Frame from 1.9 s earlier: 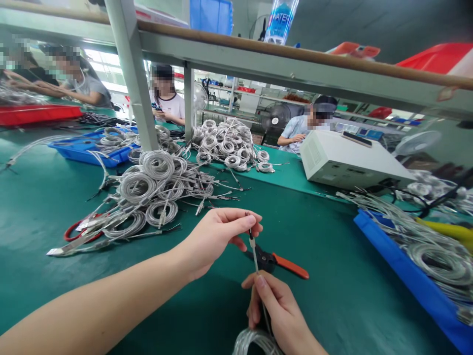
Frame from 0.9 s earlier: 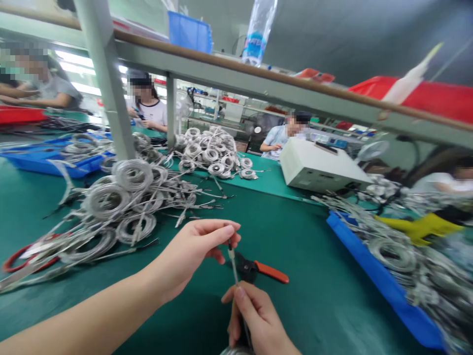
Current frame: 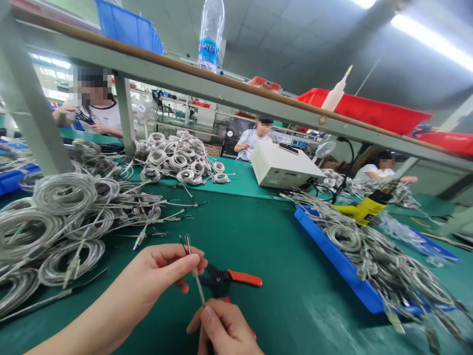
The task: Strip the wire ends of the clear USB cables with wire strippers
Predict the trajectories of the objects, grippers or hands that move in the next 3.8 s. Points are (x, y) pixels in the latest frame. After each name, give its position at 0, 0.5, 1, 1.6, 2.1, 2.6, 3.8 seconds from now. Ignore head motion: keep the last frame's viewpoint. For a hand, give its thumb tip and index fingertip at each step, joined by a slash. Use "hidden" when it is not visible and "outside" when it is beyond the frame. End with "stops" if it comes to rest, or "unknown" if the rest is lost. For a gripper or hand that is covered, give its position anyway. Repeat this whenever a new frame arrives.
coiled clear USB cable: (202, 298) (203, 300) (202, 300) (201, 301) (201, 301) (203, 296) (198, 288)
left hand: (205, 251)/(206, 261) (201, 256)/(199, 267) (193, 242)/(192, 250) (190, 239)/(189, 243) (184, 231)/(183, 225) (180, 222)/(180, 220) (195, 248)/(192, 252)

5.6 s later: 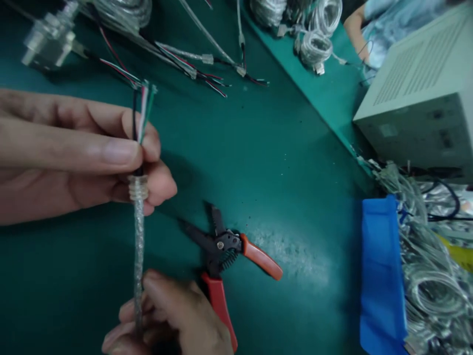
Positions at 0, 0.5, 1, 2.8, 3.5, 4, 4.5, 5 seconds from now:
coiled clear USB cable: hidden (128, 292) (132, 291) (139, 283) (134, 308) (109, 336) outside hidden

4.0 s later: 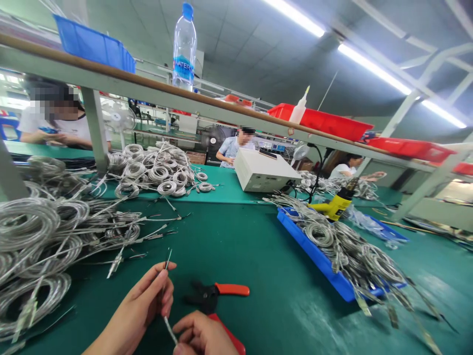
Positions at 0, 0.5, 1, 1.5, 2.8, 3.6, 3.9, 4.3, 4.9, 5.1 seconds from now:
coiled clear USB cable: (171, 332) (166, 348) (171, 351) outside outside outside outside outside outside outside
left hand: (168, 268)/(172, 262) (178, 276)/(178, 281) (189, 291)/(188, 300) (220, 296)/(208, 312) (203, 293)/(206, 296) (203, 293)/(203, 306) (206, 289)/(202, 303) (200, 293)/(201, 304) (188, 260)/(185, 271) (172, 248)/(172, 254)

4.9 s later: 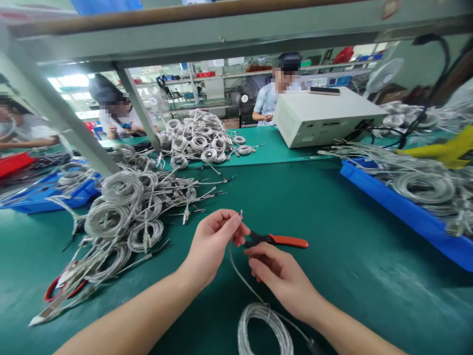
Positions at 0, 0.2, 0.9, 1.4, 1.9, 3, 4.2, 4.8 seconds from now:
coiled clear USB cable: (260, 316) (244, 295) (235, 297) (233, 300) (235, 300) (237, 298) (237, 294) (235, 287)
left hand: (244, 214)/(242, 223) (227, 202)/(227, 208) (218, 210)/(215, 214) (218, 213)/(213, 217) (224, 215)/(218, 219) (226, 211)/(230, 217) (224, 209)/(228, 215) (228, 215)/(227, 220)
right hand: (250, 260)/(243, 256) (239, 287)/(234, 280) (236, 287)/(233, 294) (235, 287)/(233, 298) (237, 286)/(235, 299) (237, 286)/(237, 300) (238, 288)/(240, 302) (239, 288)/(237, 296)

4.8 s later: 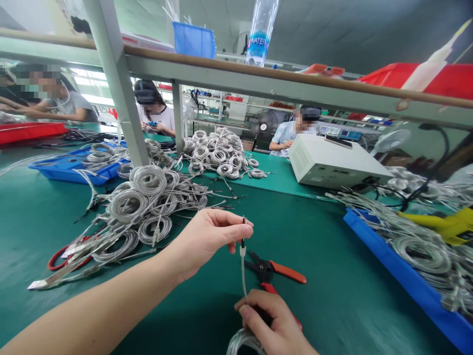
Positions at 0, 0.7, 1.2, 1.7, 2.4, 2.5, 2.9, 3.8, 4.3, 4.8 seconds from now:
coiled clear USB cable: (245, 299) (250, 303) (250, 343) (254, 353) (257, 341) (256, 342) (255, 343) (254, 343) (253, 350) (254, 340)
left hand: (257, 230)/(253, 234) (263, 241)/(263, 236) (268, 243)/(258, 245) (257, 267)/(254, 267) (259, 271)/(255, 278) (259, 272)/(255, 279) (256, 271)/(253, 277) (256, 267)/(256, 278) (252, 260)/(252, 265) (255, 268)/(253, 275)
right hand: (242, 304)/(235, 312) (246, 298)/(238, 313) (265, 259)/(259, 268) (265, 258)/(262, 261) (266, 258)/(262, 267) (266, 258)/(261, 266) (265, 258)/(262, 267) (265, 270)/(259, 271) (298, 249)/(297, 251) (259, 263)/(259, 267)

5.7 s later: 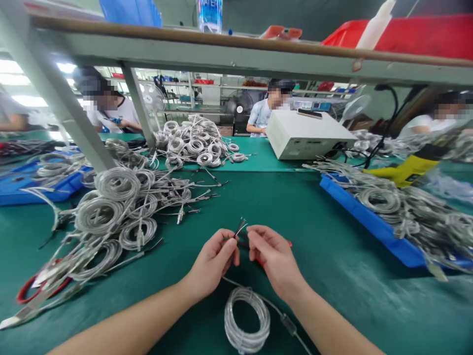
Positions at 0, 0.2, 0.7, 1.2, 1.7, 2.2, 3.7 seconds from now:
coiled clear USB cable: (246, 313) (248, 314) (251, 317) (264, 326) (222, 247) (222, 263) (203, 280)
left hand: (237, 237)/(237, 242) (240, 240)/(238, 250) (242, 246)/(244, 247) (252, 218)/(249, 229) (239, 149)/(233, 165) (225, 152)/(222, 160) (221, 153)/(221, 152)
right hand: (252, 230)/(251, 230) (238, 243)/(237, 242) (252, 233)/(249, 241) (248, 209)/(241, 208) (223, 194)/(216, 208) (220, 203)/(213, 212) (215, 221)/(218, 228)

